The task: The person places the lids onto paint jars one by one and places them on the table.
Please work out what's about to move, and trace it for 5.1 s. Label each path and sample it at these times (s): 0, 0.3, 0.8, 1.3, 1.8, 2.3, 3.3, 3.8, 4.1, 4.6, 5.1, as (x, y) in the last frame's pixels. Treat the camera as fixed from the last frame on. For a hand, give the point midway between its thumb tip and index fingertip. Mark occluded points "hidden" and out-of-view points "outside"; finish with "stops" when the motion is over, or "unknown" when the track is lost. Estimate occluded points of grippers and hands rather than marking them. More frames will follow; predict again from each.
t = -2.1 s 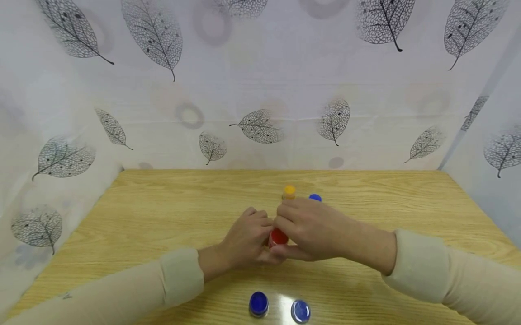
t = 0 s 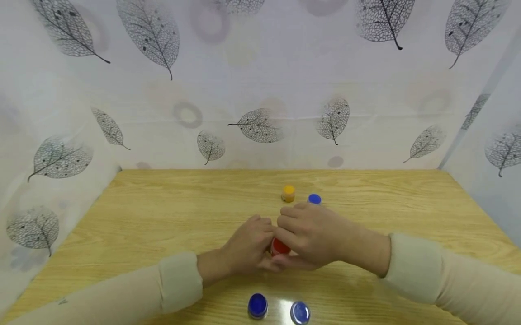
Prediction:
bright red jar lid: (281, 245) (281, 243) (281, 238) (277, 243) (283, 245) (285, 243) (275, 249) (277, 245) (277, 247) (290, 245) (308, 252)
bright red paint jar: (278, 252) (278, 248) (279, 245) (276, 254) (279, 250) (277, 252) (272, 255) (273, 252) (273, 253) (287, 251) (306, 255)
left hand: (283, 257) (287, 253) (285, 251) (288, 257) (287, 255) (290, 256) (290, 254) (281, 253) (283, 255) (277, 265) (262, 261)
right hand: (276, 249) (280, 246) (278, 246) (275, 251) (280, 249) (281, 247) (267, 251) (272, 249) (272, 251) (287, 252) (305, 258)

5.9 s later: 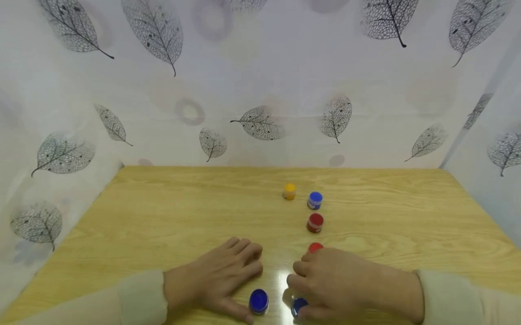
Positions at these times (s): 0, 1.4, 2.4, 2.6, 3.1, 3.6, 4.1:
dark blue paint jar: (259, 302) (266, 290) (270, 269) stops
dark blue jar lid: (300, 308) (294, 280) (273, 263) (274, 263) (276, 263) (278, 268) (274, 263)
left hand: (254, 297) (273, 294) (284, 267) (285, 270) (283, 268) (282, 273) (287, 275)
right hand: (296, 301) (288, 285) (273, 265) (273, 267) (270, 268) (270, 274) (264, 276)

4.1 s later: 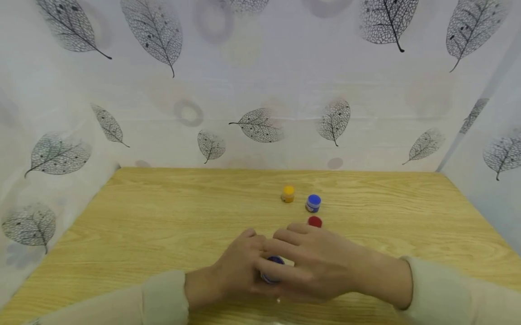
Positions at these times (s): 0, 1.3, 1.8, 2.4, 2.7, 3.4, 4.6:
dark blue paint jar: (272, 274) (274, 268) (266, 269) (267, 271) (266, 270) (270, 258) (274, 266)
dark blue jar lid: (274, 266) (277, 264) (269, 263) (270, 264) (268, 264) (272, 252) (277, 260)
left hand: (286, 279) (283, 274) (281, 269) (281, 273) (280, 268) (282, 263) (284, 268)
right hand: (263, 280) (272, 271) (263, 265) (271, 268) (266, 265) (264, 256) (274, 265)

